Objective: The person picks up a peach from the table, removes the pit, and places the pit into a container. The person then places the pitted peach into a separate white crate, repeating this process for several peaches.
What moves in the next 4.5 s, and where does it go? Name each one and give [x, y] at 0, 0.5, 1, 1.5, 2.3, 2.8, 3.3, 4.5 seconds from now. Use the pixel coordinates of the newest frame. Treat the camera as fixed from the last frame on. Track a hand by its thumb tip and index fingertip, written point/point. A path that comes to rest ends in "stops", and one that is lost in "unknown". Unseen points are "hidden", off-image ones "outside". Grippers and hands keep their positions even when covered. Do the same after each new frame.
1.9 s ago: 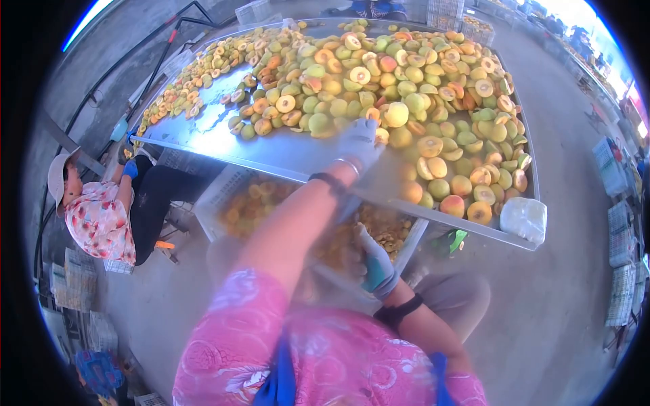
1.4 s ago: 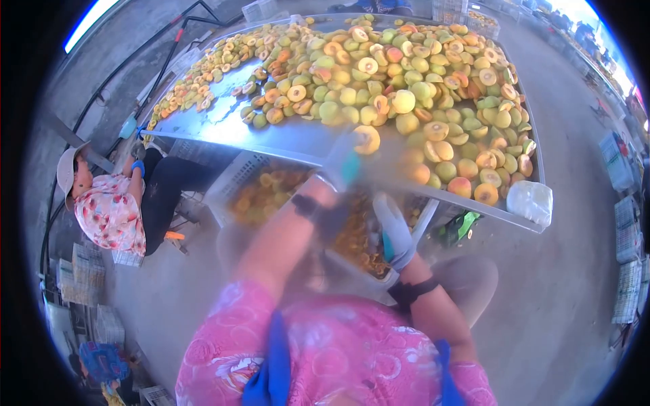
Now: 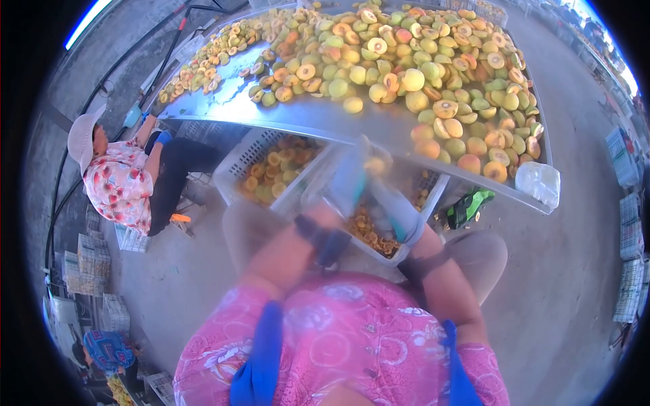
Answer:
small metal pitting knife: hidden [356, 190] [358, 175] [369, 160] hidden hidden hidden hidden
yellow peach half: [375, 164] [361, 179] hidden hidden hidden hidden hidden hidden
yellow peach half: [352, 105] [352, 105] [352, 105] [362, 100] [369, 155] [372, 170] [367, 173] hidden
left hand: [360, 139]/[382, 160] [356, 154]/[370, 178] [298, 118]/[298, 115] [370, 108]/[364, 104] [368, 151]/[376, 150] [361, 146]/[378, 155] [354, 149]/[369, 167] [276, 116]/[278, 115]
right hand: [377, 180]/[366, 193] [365, 188]/[356, 205] [369, 181]/[354, 194] [376, 168]/[363, 181] [374, 171]/[370, 178] [373, 186]/[367, 195] [365, 187]/[355, 200] [349, 223]/[352, 223]

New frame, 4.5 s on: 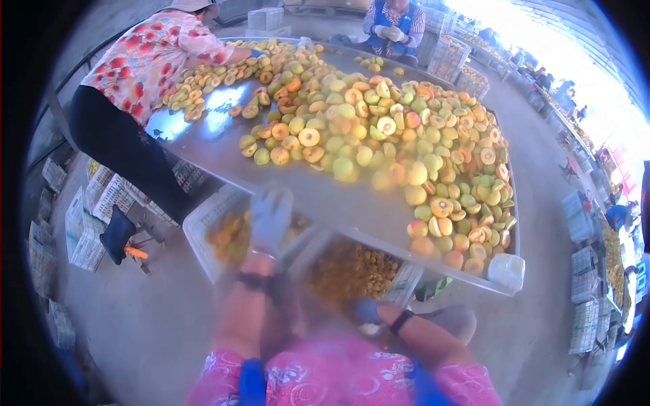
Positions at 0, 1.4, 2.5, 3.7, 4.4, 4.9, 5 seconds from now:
left hand: [285, 197]/[285, 193] [341, 202]/[334, 199] [341, 201]/[335, 199] [342, 196]/[335, 189] [338, 199]/[330, 192] [362, 222]/[383, 224] [363, 238]/[384, 234]
right hand: [343, 308]/[341, 304] [386, 147]/[389, 140] [445, 156]/[444, 149] [458, 142]/[463, 139] [410, 173]/[416, 163] [373, 252]/[371, 228] [371, 265]/[372, 241]

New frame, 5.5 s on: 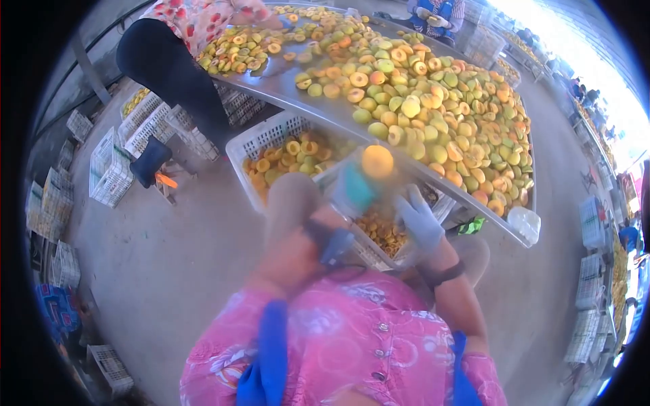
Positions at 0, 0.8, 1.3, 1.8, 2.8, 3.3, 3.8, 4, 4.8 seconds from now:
orange-yellow peach half: [377, 161] [387, 178] [408, 189] [340, 137] hidden hidden hidden hidden hidden
pale yellow peach half: hidden hidden hidden hidden [405, 145] [400, 172] [410, 172] [408, 173] [410, 185]
left hand: [392, 172]/[391, 158] [372, 164]/[389, 164] [401, 166]/[409, 180] [340, 119]/[346, 121] [412, 151]/[412, 143] [389, 164]/[393, 167] [400, 155]/[413, 162] [395, 153]/[407, 160] [400, 160]/[414, 175]
right hand: [395, 199]/[397, 196] [386, 202]/[386, 194] [405, 204]/[397, 212] [430, 194]/[420, 203] [415, 181]/[409, 189] [417, 183]/[410, 189] [417, 182]/[413, 178] [414, 187]/[409, 185] [422, 193]/[410, 203]

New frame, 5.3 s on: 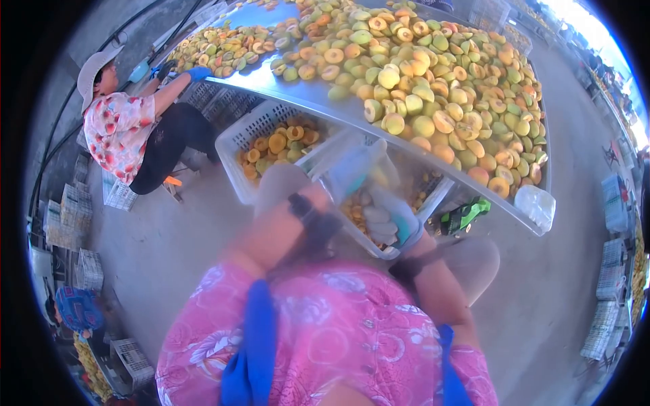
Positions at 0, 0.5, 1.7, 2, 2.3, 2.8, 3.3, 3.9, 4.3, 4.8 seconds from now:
pale yellow peach half: [377, 176] [318, 126] hidden hidden hidden hidden hidden hidden hidden hidden
small yellow peach piece: hidden hidden hidden [540, 160] [461, 141] [363, 119] [366, 127] [363, 124] stops
left hand: [384, 152]/[389, 174] [310, 118]/[315, 111] [242, 180]/[232, 173] [240, 176]/[234, 176] [243, 167]/[228, 166] [272, 139]/[260, 118] [299, 125]/[285, 112] [305, 132]/[300, 123] [268, 168]/[276, 154] [323, 146]/[332, 135]
right hand: [376, 188]/[367, 201] [374, 198]/[380, 190] [435, 104]/[451, 95] [525, 163]/[538, 160] [450, 157]/[465, 145] [354, 130]/[363, 109] [362, 132]/[357, 120] [358, 128]/[355, 119] stops

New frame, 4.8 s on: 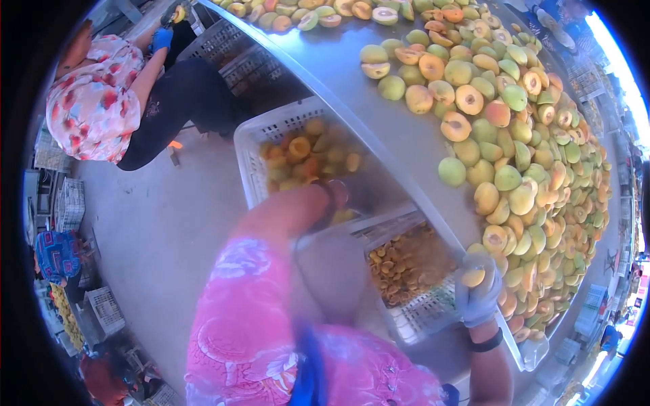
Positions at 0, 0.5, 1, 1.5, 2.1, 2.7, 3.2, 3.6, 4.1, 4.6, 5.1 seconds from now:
white crate of pitted peaches: [313, 167] [313, 167] [321, 175] [323, 180] [322, 181] [324, 175] stops
small yellow peach piece: [473, 277] [472, 277] [471, 267] [472, 263] [471, 262] hidden hidden hidden hidden hidden hidden
yellow peach half: hidden hidden hidden hidden hidden hidden hidden [478, 271] [452, 305] [447, 319] [454, 348]
left hand: [390, 205]/[406, 192] [317, 177]/[320, 156] [261, 190]/[258, 183] [268, 196]/[267, 198] [268, 197]/[268, 196] [381, 200]/[375, 149] [465, 190]/[466, 171] [474, 286]/[492, 258] [446, 299]/[461, 290] [452, 302]/[464, 305] [475, 338]/[463, 339]
right hand: [461, 272]/[472, 263] [461, 274]/[471, 262] [460, 273]/[476, 258] [459, 269]/[478, 256] [460, 267]/[477, 253] [395, 303]/[407, 291] [398, 337]/[408, 316] [436, 336]/[445, 318] [454, 344]/[440, 341] [438, 335]/[433, 319] [449, 355]/[432, 362]

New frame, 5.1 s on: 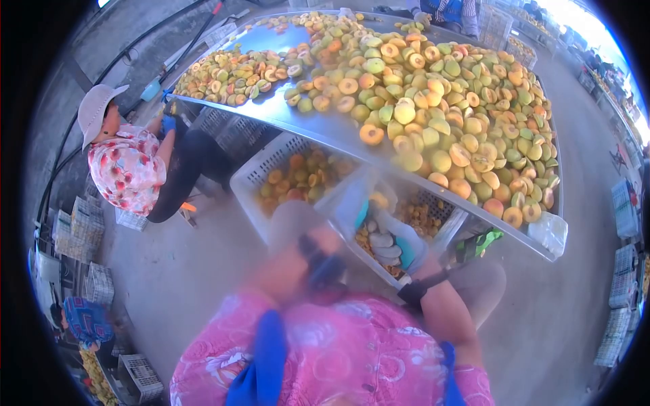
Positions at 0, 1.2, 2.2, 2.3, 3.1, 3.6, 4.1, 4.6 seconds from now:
orange peach half: [372, 133] [378, 148] [395, 190] [395, 192] [393, 187] [392, 192] [393, 194] [395, 199]
left hand: [372, 170]/[389, 196] [379, 147]/[380, 133] [381, 176]/[397, 177] [381, 175]/[397, 176] [375, 166]/[395, 176] [377, 166]/[399, 185] [379, 167]/[397, 184] [391, 169]/[401, 192]
right hand: [382, 211]/[373, 225] [399, 195]/[387, 202] [397, 207]/[397, 203] [396, 206]/[396, 201] [396, 203]/[392, 200] [389, 208]/[383, 208] [390, 209]/[380, 216] [391, 213]/[381, 227]

